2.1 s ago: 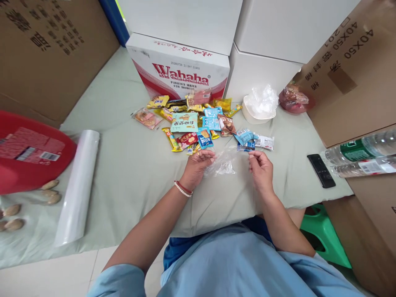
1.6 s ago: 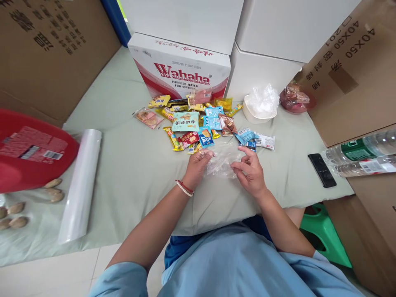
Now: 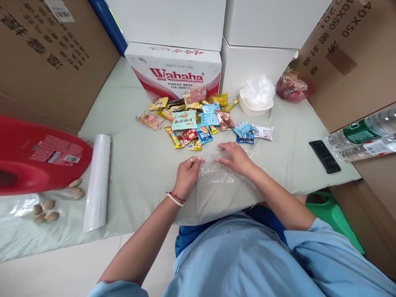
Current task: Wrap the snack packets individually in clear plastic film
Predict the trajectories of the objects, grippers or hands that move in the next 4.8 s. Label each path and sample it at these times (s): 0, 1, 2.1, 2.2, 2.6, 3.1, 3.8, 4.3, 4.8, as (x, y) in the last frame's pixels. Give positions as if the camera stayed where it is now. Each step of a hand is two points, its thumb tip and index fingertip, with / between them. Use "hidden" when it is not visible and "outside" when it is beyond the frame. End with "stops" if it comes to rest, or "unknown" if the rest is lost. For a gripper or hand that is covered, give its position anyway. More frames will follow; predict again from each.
clear plastic film sheet: (222, 175) (223, 178) (228, 185) (227, 186) (222, 178) (218, 181) (216, 177) stops
dark blue snack packet with barcode: (245, 139) (245, 139) (245, 139) (245, 139) (245, 139) (245, 139) (245, 139) (245, 139) (248, 130)
light blue snack packet: (243, 129) (243, 129) (243, 129) (243, 129) (243, 129) (243, 129) (243, 129) (247, 121) (247, 118)
left hand: (203, 156)/(203, 164) (201, 155)/(207, 160) (220, 175)/(226, 167) (216, 173)/(220, 163) (204, 170)/(199, 157) (200, 172)/(196, 158) (194, 173)/(188, 158) stops
right hand: (216, 160)/(215, 150) (216, 152)/(216, 153) (245, 170)/(247, 160) (246, 166)/(246, 162) (249, 151)/(248, 147) (253, 224)/(245, 218) (252, 145)/(249, 146) (248, 125)/(244, 116) (250, 137)/(246, 128)

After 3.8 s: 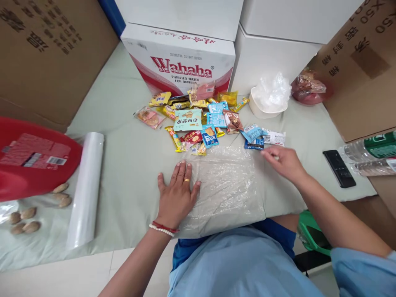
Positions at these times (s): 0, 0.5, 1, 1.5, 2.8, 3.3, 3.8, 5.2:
dark blue snack packet with barcode: (254, 144) (254, 144) (260, 136) (226, 179) (215, 176) stops
light blue snack packet: (252, 133) (257, 124) (260, 121) stops
mint green snack packet: (187, 120) (187, 120) (187, 120) (187, 120) (213, 126) (217, 128) (217, 128) (226, 104)
pink snack packet: (203, 92) (203, 92) (203, 92) (203, 92) (203, 92) (203, 93) (245, 93) (215, 113)
left hand: (197, 181)/(191, 163) (197, 180)/(192, 163) (198, 180)/(191, 164) (194, 182)/(190, 165) (198, 191)/(190, 171) stops
right hand: (264, 153)/(259, 153) (259, 129)/(254, 118) (261, 144)/(258, 132) (229, 185)/(222, 174) (221, 132)/(212, 127) (200, 94)/(201, 89) (242, 90)/(244, 97) (227, 114)/(224, 102)

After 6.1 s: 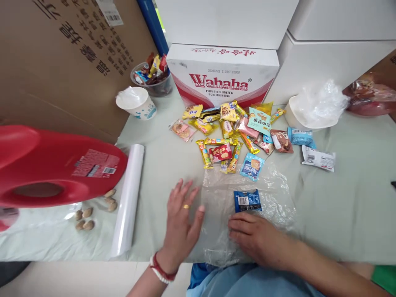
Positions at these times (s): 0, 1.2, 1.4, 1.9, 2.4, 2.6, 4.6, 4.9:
white paper cup with blue print: (137, 103) (251, 189) (244, 187) (248, 177) (240, 174) (245, 177) outside outside
crumpled plastic wad: (130, 97) (240, 182) (255, 166) (313, 105) (312, 105) (312, 103) (322, 102) (322, 102)
clear plastic bowl: (153, 79) (153, 79) (153, 79) (153, 79) (153, 79) (153, 79) hidden (245, 161)
left hand: (199, 205)/(200, 189) (239, 208)/(246, 207) (228, 200)/(239, 188) (223, 189)/(235, 189) (215, 191)/(232, 192) (221, 194)/(239, 196) unknown
right hand: (237, 246)/(227, 241) (247, 197)/(241, 180) (238, 193)/(232, 179) (324, 115)/(318, 99) (307, 107)/(314, 102) (316, 111)/(319, 99) outside (378, 179)/(368, 178)

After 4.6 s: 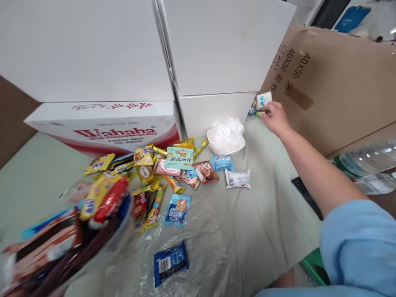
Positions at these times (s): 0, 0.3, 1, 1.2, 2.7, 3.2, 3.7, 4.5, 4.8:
dark blue snack packet with barcode: (171, 263) (171, 263) (171, 263) (171, 263) (171, 263) (171, 263) (171, 263) (171, 263) (177, 268)
white paper cup with blue print: (264, 101) (251, 145) (251, 145) (251, 145) (274, 187) (278, 139) (258, 111) (254, 126) (254, 126)
clear plastic bowl: hidden (103, 247) (135, 204) (206, 231) (271, 186) (275, 137) (257, 113) (257, 120) (257, 120)
right hand: (262, 112)/(265, 110) (276, 188)/(274, 187) (266, 231)/(262, 217) (244, 268)/(240, 222) (289, 201)/(282, 190) (281, 152)/(281, 152) (257, 124)/(257, 122) (201, 275)/(189, 261) (182, 280)/(169, 276)

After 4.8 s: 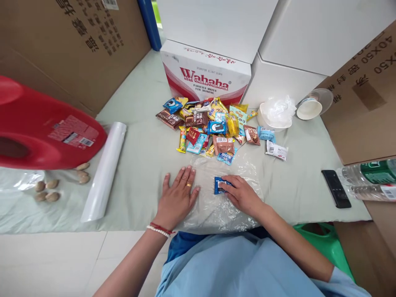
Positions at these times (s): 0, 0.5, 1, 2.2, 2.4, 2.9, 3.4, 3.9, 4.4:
clear plastic film sheet: (222, 196) (222, 196) (222, 196) (222, 196) (222, 196) (222, 196) (222, 196) (221, 191) (217, 183)
blue sandwich cookie packet: (217, 127) (217, 127) (223, 131) (219, 181) hidden hidden hidden hidden hidden
left hand: (197, 188)/(196, 170) (197, 188)/(197, 171) (197, 188)/(196, 171) (197, 188)/(197, 171) (197, 188)/(196, 171) (197, 189)/(195, 172) (183, 195)/(192, 180) (182, 209)/(195, 189) (181, 193)/(191, 187)
right hand: (225, 193)/(217, 188) (226, 146)/(224, 135) (225, 131)/(225, 128) (227, 192)/(222, 177) (229, 194)/(224, 180) (225, 195)/(223, 180) (235, 200)/(235, 182) (248, 207)/(241, 207) (243, 174)/(242, 177)

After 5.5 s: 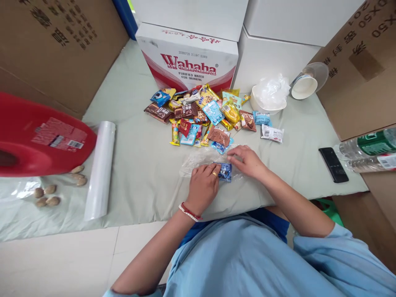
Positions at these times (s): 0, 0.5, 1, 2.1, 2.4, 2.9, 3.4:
clear plastic film sheet: (213, 163) (218, 164) (206, 167) (224, 174) (226, 172) (219, 166) (222, 170)
left hand: (217, 174)/(222, 166) (224, 170)/(222, 173) (214, 181)/(218, 184) (219, 172)/(227, 168) (225, 180)/(227, 166) (223, 187)/(228, 171) (222, 169)/(219, 165)
right hand: (228, 157)/(226, 156) (230, 149)/(228, 151) (224, 180)/(209, 172) (230, 190)/(221, 198) (236, 171)/(237, 166) (224, 163)/(224, 166) (226, 165)/(227, 168)

